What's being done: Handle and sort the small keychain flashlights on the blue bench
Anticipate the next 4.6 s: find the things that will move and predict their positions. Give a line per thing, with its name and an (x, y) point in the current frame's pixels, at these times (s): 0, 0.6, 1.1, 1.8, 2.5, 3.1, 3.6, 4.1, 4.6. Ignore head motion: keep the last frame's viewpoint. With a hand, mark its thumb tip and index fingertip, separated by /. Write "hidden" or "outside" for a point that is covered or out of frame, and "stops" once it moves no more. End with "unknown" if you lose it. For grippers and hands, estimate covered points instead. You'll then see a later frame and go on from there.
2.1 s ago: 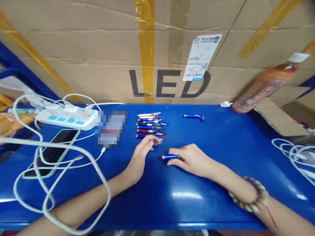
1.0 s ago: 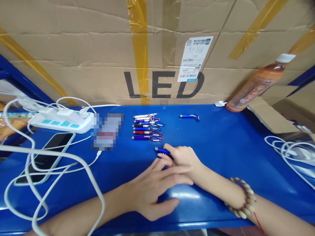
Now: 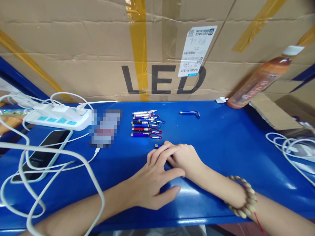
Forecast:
blue keychain flashlight: (159, 147) (164, 152) (164, 152) (165, 155) (165, 154) (165, 156) (166, 155) (165, 156) (163, 148)
left hand: (176, 189)/(187, 175) (148, 144)/(156, 139) (144, 140)/(154, 138) (145, 139)/(155, 138) (143, 139)/(154, 138) (145, 140)/(154, 139) (145, 140)/(154, 139) stops
right hand: (161, 150)/(164, 149) (159, 154)/(161, 153) (159, 156)/(160, 154) (159, 159)/(161, 156) (159, 160)/(162, 156) (159, 161)/(162, 158) (160, 162)/(161, 158) (161, 161)/(159, 156) (168, 145)/(161, 147)

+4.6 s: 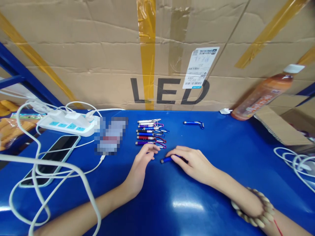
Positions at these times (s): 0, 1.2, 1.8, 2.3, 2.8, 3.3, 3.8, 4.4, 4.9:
blue keychain flashlight: (168, 159) (192, 125) (190, 128) stops
purple keychain flashlight: (143, 143) (158, 159) (161, 157) (163, 158) (168, 157) (170, 159) (171, 163) stops
left hand: (153, 151)/(160, 151) (159, 159)/(165, 159) (163, 161)/(165, 158) (160, 155)/(163, 155) (160, 155)/(164, 150) (158, 152)/(162, 149) (156, 150)/(160, 148) (153, 151)/(160, 150) (155, 152)/(161, 152)
right hand: (173, 156)/(165, 158) (201, 130)/(193, 128) (166, 160)/(158, 152) (166, 160)/(160, 149) (167, 158)/(159, 153) (165, 165)/(160, 156) (166, 166)/(161, 165) stops

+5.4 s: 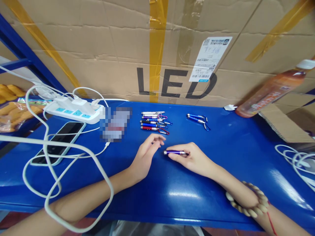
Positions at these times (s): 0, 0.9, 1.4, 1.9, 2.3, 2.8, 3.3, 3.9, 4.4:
purple keychain flashlight: (173, 152) (173, 153) (173, 152) (172, 152) (172, 152) (173, 155) (174, 153) (173, 144) (192, 125)
right hand: (168, 155)/(163, 153) (167, 157)/(163, 155) (168, 154)/(163, 153) (168, 153)/(163, 152) (168, 154)/(163, 153) (166, 160)/(164, 157) (168, 159)/(163, 155) (175, 145)/(166, 143) (197, 127)/(193, 130)

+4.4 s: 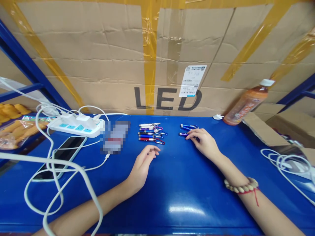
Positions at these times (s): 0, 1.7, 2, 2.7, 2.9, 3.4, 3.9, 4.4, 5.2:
red keychain flashlight: (146, 139) (151, 141) (151, 143) (158, 164) (167, 175) (173, 155) (172, 150) (171, 144) (165, 141)
left hand: (155, 151)/(160, 152) (148, 156)/(149, 141) (150, 156)/(148, 141) (155, 171)/(155, 164) (165, 180)/(163, 177) (172, 153)/(169, 157) (170, 147)/(167, 153) (164, 142)/(163, 146) (162, 141)/(161, 142)
right hand: (190, 136)/(186, 139) (175, 147)/(172, 150) (176, 145)/(175, 146) (182, 134)/(181, 136) (183, 134)/(181, 136) (178, 151)/(172, 146) (173, 158)/(168, 154) (165, 148)/(166, 149) (163, 144)/(170, 149)

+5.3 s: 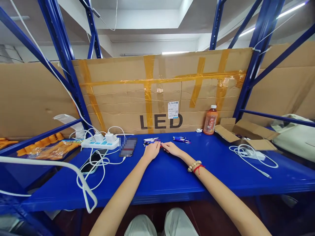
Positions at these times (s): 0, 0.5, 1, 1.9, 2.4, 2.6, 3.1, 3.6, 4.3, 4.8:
left hand: (160, 142)/(161, 147) (154, 136)/(160, 140) (153, 136)/(160, 141) stops
right hand: (160, 143)/(165, 150) (160, 143)/(158, 147) (160, 145)/(159, 147) (160, 146)/(159, 148) stops

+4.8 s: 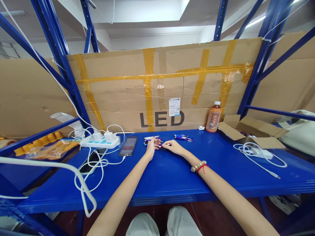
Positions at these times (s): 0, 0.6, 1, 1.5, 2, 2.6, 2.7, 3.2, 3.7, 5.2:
red keychain flashlight: (166, 144) (166, 145) (166, 144) (166, 143) (165, 143) (166, 144) (166, 144) (178, 140) (179, 140) (182, 140)
blue keychain flashlight: hidden hidden hidden hidden hidden hidden hidden hidden (157, 145) (166, 143)
left hand: (155, 136)/(161, 141) (155, 136)/(161, 141) (154, 137)/(161, 141) (154, 137)/(161, 141) (155, 137)/(161, 141) (155, 137)/(161, 141) (155, 137)/(162, 142) (148, 144)/(148, 141) (159, 147)/(159, 145) (154, 138)/(155, 139)
right hand: (162, 145)/(161, 148) (161, 147)/(161, 149) (161, 147)/(160, 148) (162, 145)/(160, 147) (162, 145)/(160, 147) (162, 144)/(161, 147) (162, 143)/(161, 147) (178, 139)/(177, 139) (181, 139)/(179, 139) (161, 143)/(161, 145)

